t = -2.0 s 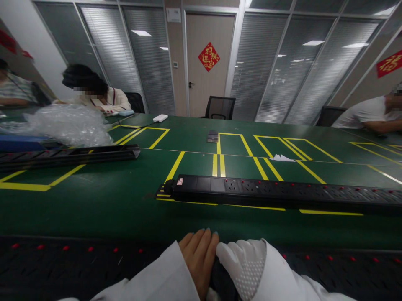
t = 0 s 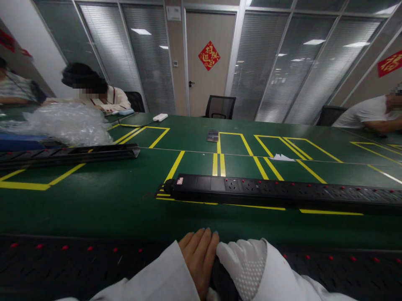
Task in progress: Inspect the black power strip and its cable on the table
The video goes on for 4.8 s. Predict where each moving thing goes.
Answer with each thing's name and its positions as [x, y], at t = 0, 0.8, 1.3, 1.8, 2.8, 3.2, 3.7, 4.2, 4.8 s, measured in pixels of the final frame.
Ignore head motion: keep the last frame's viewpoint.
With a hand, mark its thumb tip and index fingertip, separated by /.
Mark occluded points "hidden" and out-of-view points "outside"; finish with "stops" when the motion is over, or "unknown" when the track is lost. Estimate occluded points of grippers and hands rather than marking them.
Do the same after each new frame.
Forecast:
black power plug with cable: [221, 278] [221, 277] [221, 277] [221, 278] [222, 277] [222, 278] [221, 277] [220, 277] [307, 250]
left hand: [209, 247]/[218, 235] [209, 247]/[217, 235] [209, 248]/[218, 234] [209, 246]/[218, 234] [210, 247]/[217, 234] [210, 247]/[218, 233] [209, 246]/[218, 233] [207, 245]/[218, 232] [231, 282]/[218, 228]
right hand: outside/[218, 274] [218, 282]/[217, 254] [218, 282]/[217, 254] [218, 282]/[218, 256] [219, 255]/[222, 255] [219, 253]/[220, 256] [218, 276]/[218, 250] [229, 254]/[223, 254] [295, 239]/[282, 223]

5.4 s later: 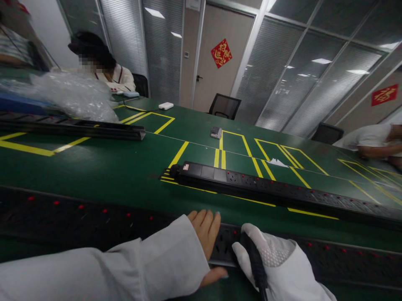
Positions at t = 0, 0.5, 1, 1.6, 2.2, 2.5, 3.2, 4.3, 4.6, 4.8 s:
black power plug with cable: [250, 248] [249, 249] [241, 246] [218, 240] [219, 242] stops
left hand: [226, 262]/[218, 214] [227, 237]/[229, 215] [221, 225]/[229, 221] [201, 224]/[212, 217] [201, 224]/[212, 217] [202, 228]/[213, 217] [202, 224]/[214, 216] stops
right hand: [238, 241]/[244, 227] [263, 262]/[254, 229] [244, 236]/[244, 232] [228, 224]/[221, 226] [224, 225]/[223, 230] [224, 226]/[223, 233] [220, 226]/[220, 233] [221, 229]/[222, 227] [224, 228]/[221, 226] [225, 228]/[222, 226]

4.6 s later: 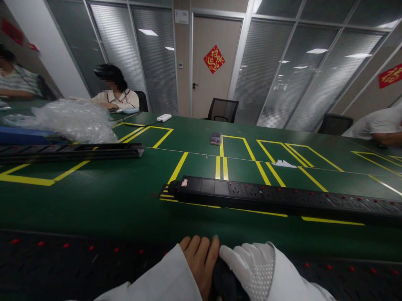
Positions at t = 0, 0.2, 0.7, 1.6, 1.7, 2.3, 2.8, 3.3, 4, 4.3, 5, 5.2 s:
right hand: [228, 258]/[224, 255] [229, 258]/[226, 255] [232, 256]/[223, 254] [231, 257]/[224, 257] [231, 257]/[225, 257] [226, 257]/[226, 259] [233, 255]/[226, 258] [234, 258]/[222, 253] [232, 256]/[225, 257] [233, 256]/[225, 257] [199, 253]/[196, 252] [192, 248]/[187, 251]

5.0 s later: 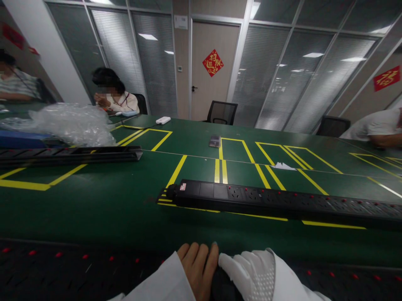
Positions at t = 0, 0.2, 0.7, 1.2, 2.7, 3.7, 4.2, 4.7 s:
right hand: [198, 256]/[195, 255] [192, 250]/[186, 254] [189, 252]/[186, 255] [192, 251]/[188, 255] [193, 249]/[188, 255] stops

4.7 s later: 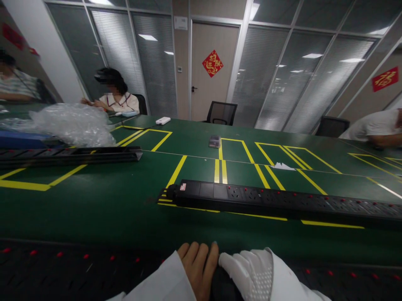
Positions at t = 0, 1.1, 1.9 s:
right hand: [195, 252]/[188, 255] [195, 263]/[194, 255] [194, 252]/[188, 255]

